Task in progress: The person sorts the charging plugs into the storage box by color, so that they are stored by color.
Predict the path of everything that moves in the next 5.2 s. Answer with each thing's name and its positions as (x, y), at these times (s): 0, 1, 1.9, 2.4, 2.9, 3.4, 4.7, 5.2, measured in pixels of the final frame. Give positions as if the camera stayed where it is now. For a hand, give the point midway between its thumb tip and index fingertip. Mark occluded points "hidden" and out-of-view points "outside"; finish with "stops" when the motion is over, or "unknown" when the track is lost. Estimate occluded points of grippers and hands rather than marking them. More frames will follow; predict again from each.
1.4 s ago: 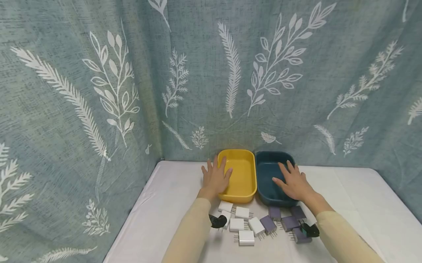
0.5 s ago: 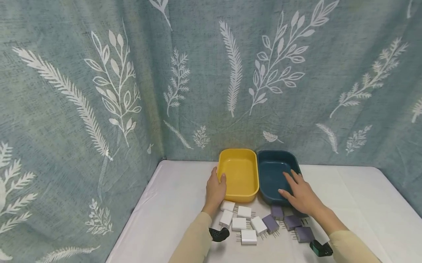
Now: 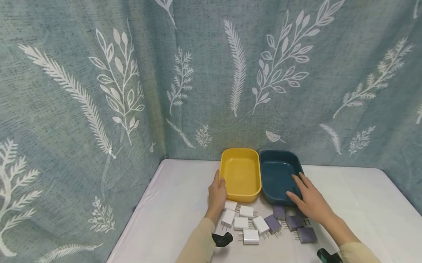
purple charging plug: (302, 214) (302, 214) (302, 214) (302, 214) (303, 213) (303, 212) (307, 211) (313, 212)
right hand: (279, 182) (290, 199) (290, 214) (289, 215) (294, 210) (295, 210) (301, 211) (307, 212)

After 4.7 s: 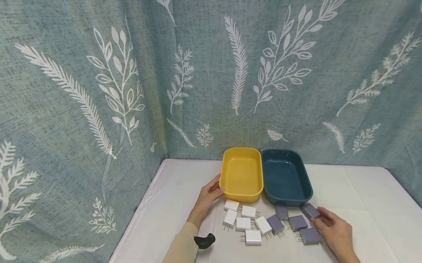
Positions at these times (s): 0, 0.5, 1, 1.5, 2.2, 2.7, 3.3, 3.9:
purple charging plug: (311, 211) (316, 211) (316, 211) (313, 206) (307, 198) (305, 188) (296, 178) (293, 175)
right hand: (304, 211) (310, 212) (308, 210) (306, 205) (301, 197) (298, 187) (289, 177) (286, 174)

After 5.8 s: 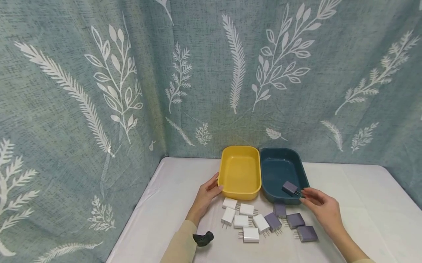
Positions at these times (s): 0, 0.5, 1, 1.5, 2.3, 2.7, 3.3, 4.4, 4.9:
right hand: (291, 191) (292, 195) (291, 203) (289, 209) (287, 211) (288, 210) (286, 212) (288, 212) (290, 212)

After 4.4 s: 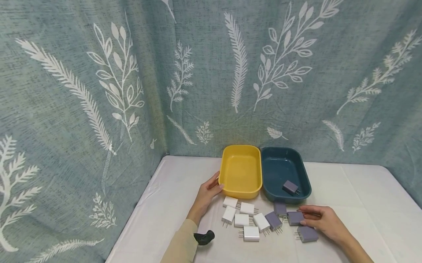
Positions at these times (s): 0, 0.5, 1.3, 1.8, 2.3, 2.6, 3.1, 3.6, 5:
purple charging plug: (295, 218) (298, 218) (296, 216) (295, 214) (294, 211) (292, 209) (290, 205) (288, 203) (289, 188)
right hand: (288, 212) (291, 212) (289, 210) (289, 209) (289, 206) (288, 204) (285, 199) (284, 197) (284, 185)

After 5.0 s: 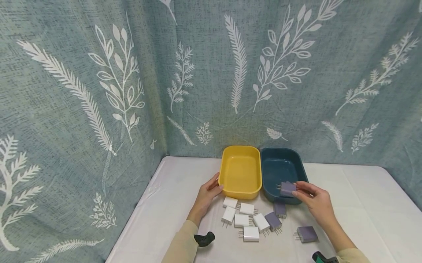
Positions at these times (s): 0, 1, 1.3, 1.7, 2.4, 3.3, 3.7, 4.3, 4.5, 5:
right hand: (283, 185) (282, 185) (285, 188) (288, 193) (292, 203) (296, 215) (296, 219) (299, 222) stops

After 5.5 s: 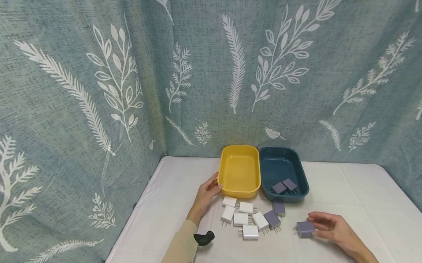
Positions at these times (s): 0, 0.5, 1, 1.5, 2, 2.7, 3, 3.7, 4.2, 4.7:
purple charging plug: (305, 228) (304, 222) (300, 214) (297, 211) (297, 209) (298, 199) (298, 195) (293, 188) (286, 180) (281, 175)
right hand: (299, 219) (298, 215) (294, 207) (292, 205) (292, 203) (293, 194) (293, 190) (289, 183) (281, 176) (276, 172)

